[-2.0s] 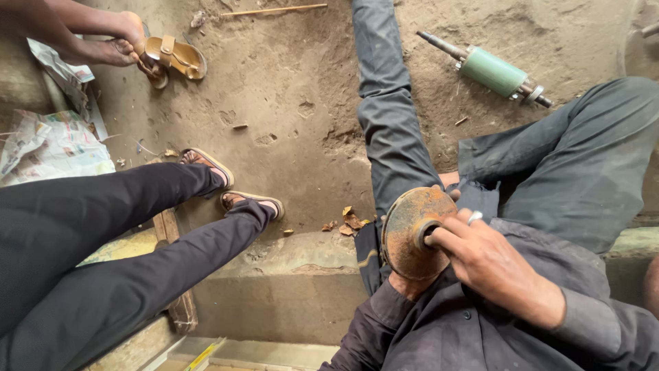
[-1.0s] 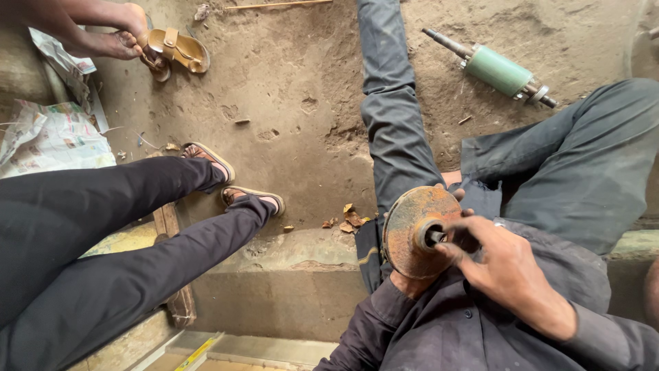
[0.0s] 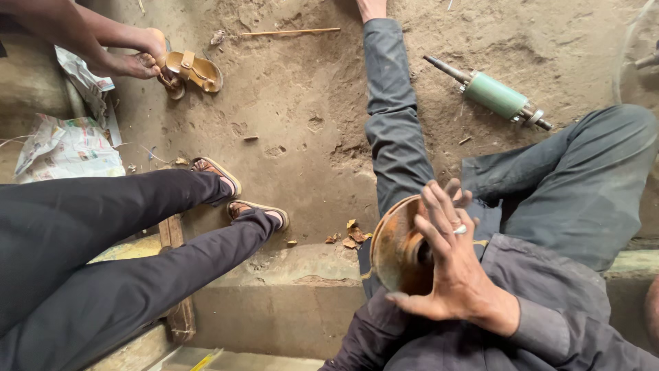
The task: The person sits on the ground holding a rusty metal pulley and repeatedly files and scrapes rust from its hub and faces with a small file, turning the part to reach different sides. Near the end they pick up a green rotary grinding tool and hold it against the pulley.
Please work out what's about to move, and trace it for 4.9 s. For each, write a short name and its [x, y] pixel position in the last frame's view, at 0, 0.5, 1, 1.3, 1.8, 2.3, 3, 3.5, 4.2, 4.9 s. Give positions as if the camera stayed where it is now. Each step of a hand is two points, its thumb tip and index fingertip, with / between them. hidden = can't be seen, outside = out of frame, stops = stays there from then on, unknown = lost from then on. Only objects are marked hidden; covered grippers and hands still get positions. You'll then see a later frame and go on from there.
rusty metal pulley: [404, 247] [403, 245] [404, 242] [406, 246] [407, 250] [408, 253] [409, 254] [416, 251] [417, 238] [426, 242]
small dark metal file: [426, 251] [417, 249] [426, 250] [421, 260] [431, 266] [428, 270] [427, 263] [431, 256] [430, 241] [442, 250]
left hand: [393, 235]/[441, 179] [403, 227]/[414, 187] [393, 233]/[413, 186] [391, 232]/[416, 189] [391, 235]/[417, 195] [391, 235]/[418, 194] [403, 231]/[427, 198] [408, 219]/[435, 197] [413, 214]/[437, 195] [433, 220]/[447, 202]
right hand: [395, 296]/[422, 213] [418, 265]/[430, 243] [435, 261]/[441, 253] [434, 280]/[434, 271] [441, 274]/[451, 274] [435, 284]/[442, 281] [429, 272]/[435, 259] [432, 264]/[440, 255] [430, 250]/[436, 242] [435, 254]/[442, 248]

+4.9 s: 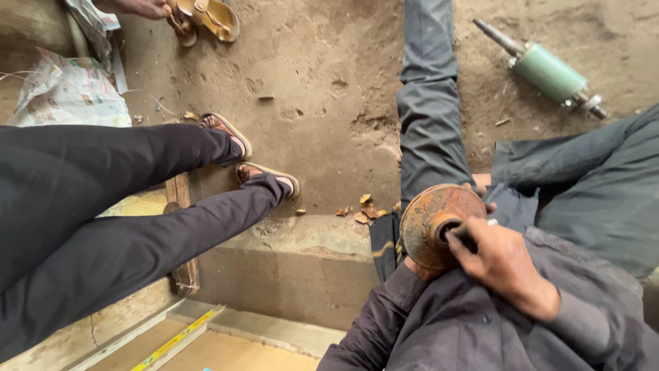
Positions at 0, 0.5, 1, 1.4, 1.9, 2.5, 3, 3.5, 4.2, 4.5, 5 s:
rusty metal pulley: [442, 226] [443, 226] [443, 227] [443, 226] [457, 172] [464, 186] [460, 201] [460, 203] [454, 204] stops
small dark metal file: [460, 237] [462, 237] [461, 238] [463, 237] [485, 183] [499, 197] [487, 217] [495, 219] [485, 219] [487, 220] [484, 215]
left hand: [453, 204]/[470, 187] [452, 206]/[469, 186] [454, 209]/[471, 188] [455, 211]/[469, 186] [478, 164]/[492, 128] [478, 175]/[497, 132] [454, 179]/[485, 151] [478, 200]/[489, 156] [459, 190]/[477, 152] [470, 197]/[483, 157] [476, 203]/[482, 160]
right hand: [451, 240]/[460, 235] [453, 243]/[462, 238] [453, 243]/[463, 238] [453, 242]/[463, 237] [477, 183]/[491, 181] [482, 204]/[494, 196] [486, 219]/[498, 216] [481, 221]/[489, 215] [471, 220]/[483, 214] [469, 218]/[479, 213] [468, 221]/[478, 212]

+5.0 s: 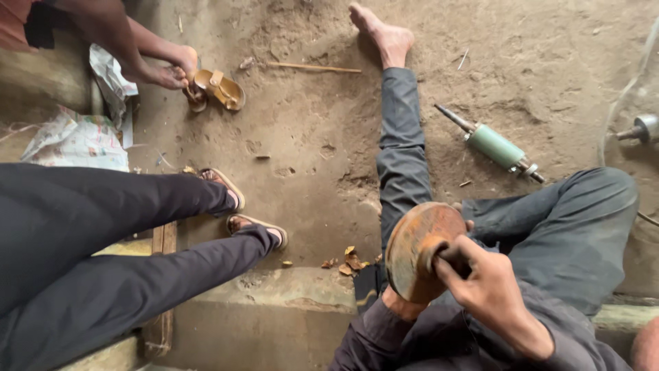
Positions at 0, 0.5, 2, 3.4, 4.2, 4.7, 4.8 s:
rusty metal pulley: [424, 251] [417, 243] [334, 321] [435, 236] [406, 180] [399, 184] [399, 182]
small dark metal file: [455, 262] [591, 267] [476, 222] [474, 212] [449, 166] [422, 195] [422, 193]
left hand: [448, 251]/[449, 214] [404, 223]/[441, 204] [182, 166]/[181, 155] [396, 227]/[391, 208] [409, 183]/[400, 177] [402, 175]/[389, 167] [402, 173]/[388, 165]
right hand: [442, 267]/[449, 259] [583, 270]/[585, 271] [491, 226]/[483, 226] [494, 224]/[486, 221] [449, 153]/[454, 153] [412, 181]/[414, 175] [411, 178]/[414, 175]

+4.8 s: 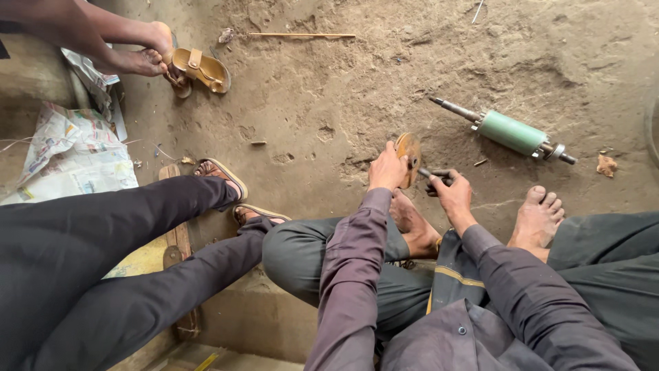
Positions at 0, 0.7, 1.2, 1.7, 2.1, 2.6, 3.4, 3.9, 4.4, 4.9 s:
rusty metal pulley: [408, 160] [407, 159] [407, 159] [406, 159] [410, 157] [410, 158] [415, 150] [416, 155] [412, 157] [418, 148]
small dark metal file: [432, 176] [426, 166] [420, 163] [421, 167] [422, 164] [421, 165] hidden hidden hidden [431, 155]
right hand: [420, 161]/[423, 156] [417, 159]/[412, 147] [421, 159]/[406, 146] [407, 161]/[406, 154] [416, 158]/[416, 151] [409, 154]/[415, 150] [417, 154]/[415, 148] [411, 159]/[408, 150] [409, 158]/[408, 153] [417, 142]/[424, 138]

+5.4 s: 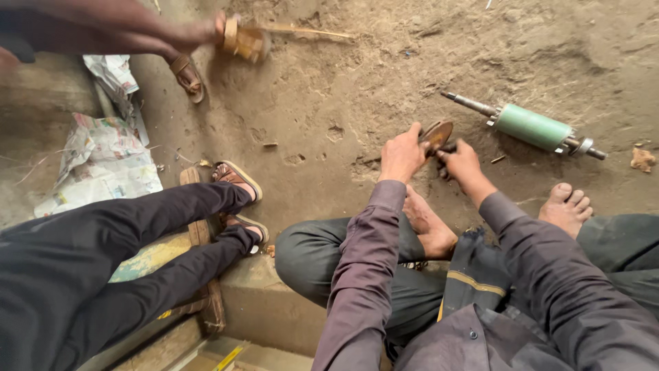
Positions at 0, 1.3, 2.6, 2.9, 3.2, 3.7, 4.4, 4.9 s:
rusty metal pulley: [436, 138] [417, 170] [433, 172] [437, 171] [434, 176] [441, 178] [446, 174] [448, 173]
small dark metal file: [445, 149] [445, 166] [436, 172] [438, 168] [449, 168] [447, 180] [458, 171] [462, 171]
left hand: [429, 139]/[419, 128] [410, 174]/[404, 174] [438, 169]/[434, 166] [439, 163]/[434, 162] [416, 155]/[407, 154] [419, 165]/[411, 165] [430, 160]/[423, 160] [432, 160]/[424, 159]
right hand: [431, 139]/[436, 131] [430, 154]/[427, 150] [425, 163]/[423, 160] [426, 159]/[422, 157] [432, 158]/[428, 157] [434, 169]/[436, 173] [444, 168]/[448, 172] [449, 170]/[453, 167]

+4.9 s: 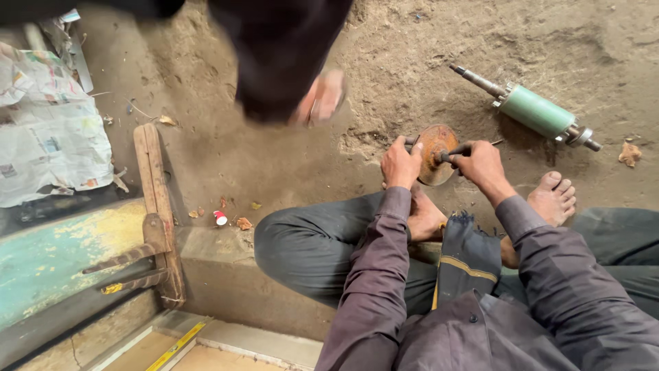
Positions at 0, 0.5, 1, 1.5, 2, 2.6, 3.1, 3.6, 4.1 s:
left hand: [422, 140]/[413, 138] [424, 138]/[412, 136] [428, 138]/[419, 134] [427, 136]/[420, 131] [427, 136]/[419, 132] [431, 137]/[423, 132] stops

